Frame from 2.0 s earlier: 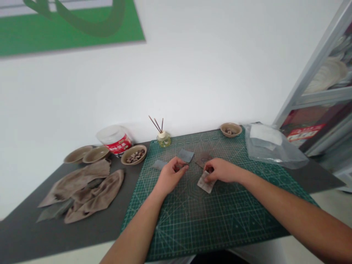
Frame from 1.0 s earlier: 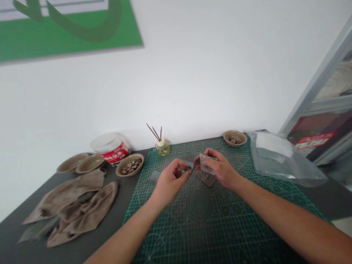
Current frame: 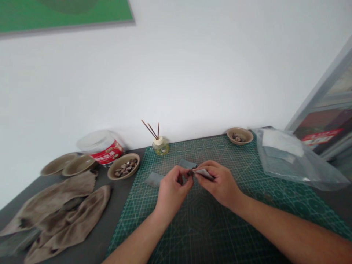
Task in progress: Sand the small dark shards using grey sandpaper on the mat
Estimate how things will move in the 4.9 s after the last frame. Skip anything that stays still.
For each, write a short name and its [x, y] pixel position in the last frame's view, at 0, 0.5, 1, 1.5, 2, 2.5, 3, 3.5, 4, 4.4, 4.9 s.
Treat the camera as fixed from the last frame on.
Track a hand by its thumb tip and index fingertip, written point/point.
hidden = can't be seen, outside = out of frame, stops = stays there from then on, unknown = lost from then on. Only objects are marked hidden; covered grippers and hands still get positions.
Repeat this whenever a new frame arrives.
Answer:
grey-brown sandpaper square with mottled pale back: [203, 174] [202, 172] [204, 174] [204, 175] [203, 176] [204, 174] [206, 172] [203, 176] [202, 176] [199, 182] [202, 173]
right hand: [198, 177]/[193, 173] [197, 175]/[196, 178] [199, 176]/[199, 181] [198, 177]/[196, 179] [197, 177]/[195, 180] [199, 178]/[193, 176] [199, 175]/[198, 178] [200, 178]/[193, 172] [198, 180]/[192, 175] [199, 183]/[190, 173] [202, 176]/[194, 168]

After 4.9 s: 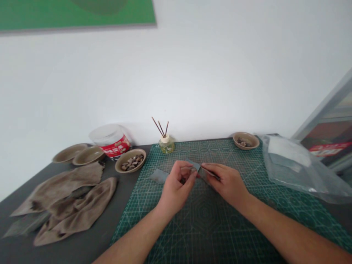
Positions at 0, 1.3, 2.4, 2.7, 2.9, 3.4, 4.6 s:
grey-brown sandpaper square with mottled pale back: [208, 173] [204, 178] [205, 191] [203, 211] [204, 210] [204, 217] [205, 209]
small dark shard: [193, 170] [195, 176] [189, 172] [189, 172] [192, 173] [189, 171] [202, 204]
left hand: [196, 174]/[194, 171] [196, 178]/[192, 181] [192, 174]/[188, 177] [191, 175]/[188, 176] [193, 177]/[191, 178] [191, 175]/[190, 176] [202, 212]/[203, 207]
right hand: [208, 176]/[200, 168] [205, 181]/[196, 171] [204, 199]/[201, 193] [207, 218]/[204, 211] [207, 216]/[201, 206] [206, 225]/[199, 206] [213, 212]/[209, 206]

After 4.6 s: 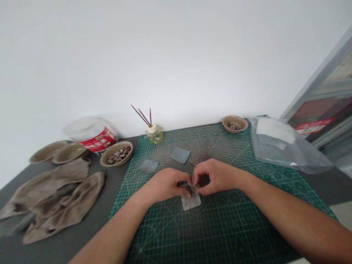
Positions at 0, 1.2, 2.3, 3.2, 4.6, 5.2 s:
small dark shard: [190, 188] [190, 181] stops
left hand: [190, 196]/[191, 190] [184, 183]/[193, 179] [184, 183]/[190, 179] [184, 183]/[188, 182] stops
right hand: [199, 195]/[196, 189] [196, 193]/[198, 195] [196, 190]/[198, 192] [198, 194]/[200, 196] [194, 189]/[198, 191] [195, 195]/[198, 195]

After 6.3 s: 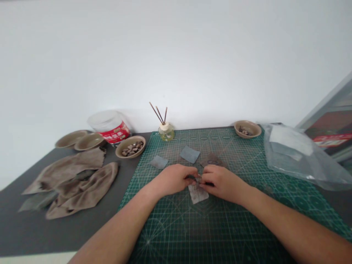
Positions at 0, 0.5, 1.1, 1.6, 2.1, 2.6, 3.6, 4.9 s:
grey-brown sandpaper square with mottled pale back: [198, 191] [198, 191] [198, 191] [198, 191] [198, 189] [208, 188] [258, 150] [245, 158]
grey-brown sandpaper square with pale back: [213, 160] [213, 160] [213, 160] [213, 160] [213, 160] [213, 160] [213, 160] [210, 167]
small dark shard: [198, 180] [200, 181] [199, 180] [197, 174] [191, 162] [190, 161] [185, 153] [187, 154]
left hand: [192, 183]/[196, 182] [193, 182]/[197, 182] [193, 182]/[196, 182] [196, 179]/[201, 174] [191, 165]/[192, 163] [190, 164]/[191, 162] [188, 156]/[184, 153] [189, 158]/[190, 154]
right hand: [202, 190]/[206, 192] [206, 192]/[208, 195] [203, 190]/[206, 192] [200, 178]/[203, 174] [200, 200]/[195, 177] [204, 194]/[202, 189] [262, 155]/[253, 150] [215, 174]/[216, 175]

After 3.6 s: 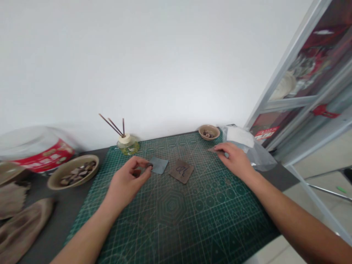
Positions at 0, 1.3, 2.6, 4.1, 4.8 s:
grey-brown sandpaper square with mottled pale back: [215, 151] [205, 161] stops
grey-brown sandpaper square with pale back: [181, 171] [176, 175] [167, 169] [165, 171] [167, 174]
small dark shard: [149, 166] [151, 167] [158, 176] [160, 178] [159, 179]
left hand: [153, 169]/[149, 166] [153, 170]/[155, 166] [163, 181]/[158, 177] [163, 182]/[161, 180] [163, 182]/[162, 179]
right hand: [220, 154]/[213, 151] [182, 181]/[183, 182] [164, 178]/[161, 174] [164, 180]/[159, 179] [165, 183]/[160, 181]

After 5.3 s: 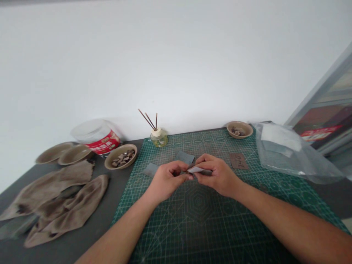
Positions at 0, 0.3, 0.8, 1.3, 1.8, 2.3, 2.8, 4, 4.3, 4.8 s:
grey-brown sandpaper square with pale back: [199, 170] [199, 169] [199, 166] [195, 166] [192, 171] [192, 171] [199, 163] [191, 172] [196, 167] [190, 171]
small dark shard: [186, 172] [188, 172] [187, 166] [187, 167] [185, 170] [184, 168] [186, 163] [183, 169] [187, 169] [182, 169]
left hand: [192, 177]/[191, 174] [193, 176]/[191, 173] [190, 170]/[187, 167] [188, 172]/[186, 172] [186, 173]/[186, 175] [187, 171]/[185, 173] [189, 169]/[186, 161] [187, 172]/[181, 174] [187, 172]/[179, 175] [185, 170]/[180, 174]
right hand: [195, 178]/[189, 173] [197, 175]/[192, 173] [197, 172]/[190, 163] [197, 173]/[189, 163] [196, 175]/[186, 164] [196, 176]/[187, 160] [200, 167]/[194, 155] [198, 176]/[186, 162] [199, 172]/[189, 160] [198, 174]/[186, 162]

